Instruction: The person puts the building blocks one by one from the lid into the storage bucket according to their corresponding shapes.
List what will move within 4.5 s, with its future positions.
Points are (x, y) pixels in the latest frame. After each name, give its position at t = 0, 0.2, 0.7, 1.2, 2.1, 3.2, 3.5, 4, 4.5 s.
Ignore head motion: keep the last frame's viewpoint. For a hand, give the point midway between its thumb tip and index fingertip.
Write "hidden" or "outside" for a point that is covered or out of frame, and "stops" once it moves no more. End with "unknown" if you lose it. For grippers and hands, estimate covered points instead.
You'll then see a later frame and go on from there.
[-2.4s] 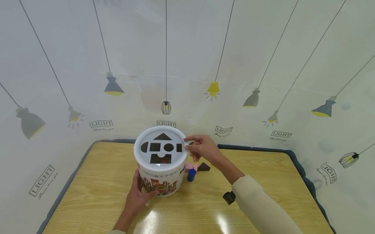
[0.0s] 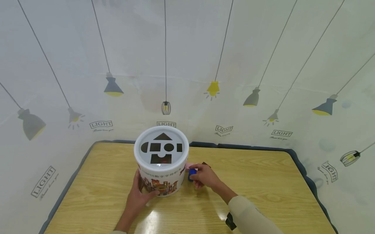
blue cylinder block: (192, 175) (192, 175) (192, 175) (192, 175) (189, 174) (190, 175) (191, 173) (189, 169) (189, 167)
right hand: (190, 170) (190, 170) (190, 170) (191, 169) (187, 169) (187, 169) (187, 168) (187, 164) (187, 162)

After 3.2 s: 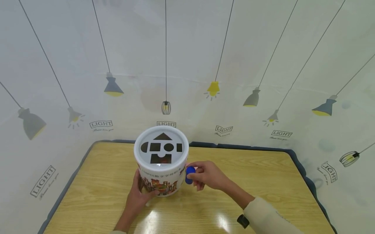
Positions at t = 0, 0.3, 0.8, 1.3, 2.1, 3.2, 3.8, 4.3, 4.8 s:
blue cylinder block: (190, 175) (191, 173) (189, 169) (189, 167) (189, 159) (183, 150) (179, 147) (175, 144) (171, 143)
right hand: (187, 169) (187, 168) (186, 164) (186, 162) (186, 153) (181, 144) (178, 142) (174, 139) (171, 138)

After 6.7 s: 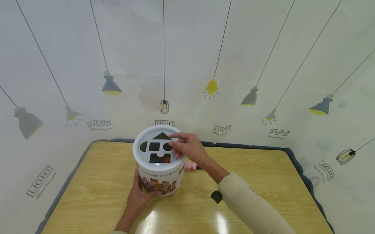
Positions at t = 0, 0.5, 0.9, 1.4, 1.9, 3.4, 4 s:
right hand: (170, 140) (179, 137) (191, 139) (203, 144) (203, 150) (202, 163) (203, 161)

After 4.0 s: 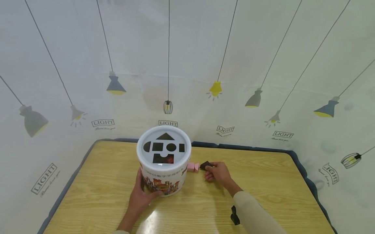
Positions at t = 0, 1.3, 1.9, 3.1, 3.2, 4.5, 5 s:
dark brown triangular block: (206, 166) (203, 150) (201, 143) (193, 138) (192, 138) (179, 138) (172, 136)
right hand: (206, 162) (202, 150) (201, 143) (193, 138) (192, 138) (179, 139) (173, 136)

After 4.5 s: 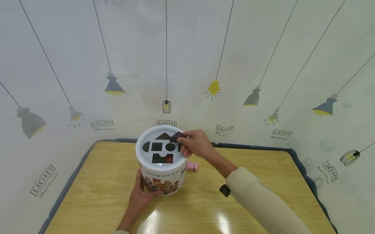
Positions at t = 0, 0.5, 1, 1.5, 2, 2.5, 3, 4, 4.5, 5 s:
dark brown triangular block: (178, 137) (171, 136) (166, 136) (163, 136) hidden hidden hidden hidden hidden hidden
right hand: (178, 139) (172, 136) (167, 137) (167, 134) (168, 133) (178, 133) (186, 135) (193, 146) (193, 152) (195, 156)

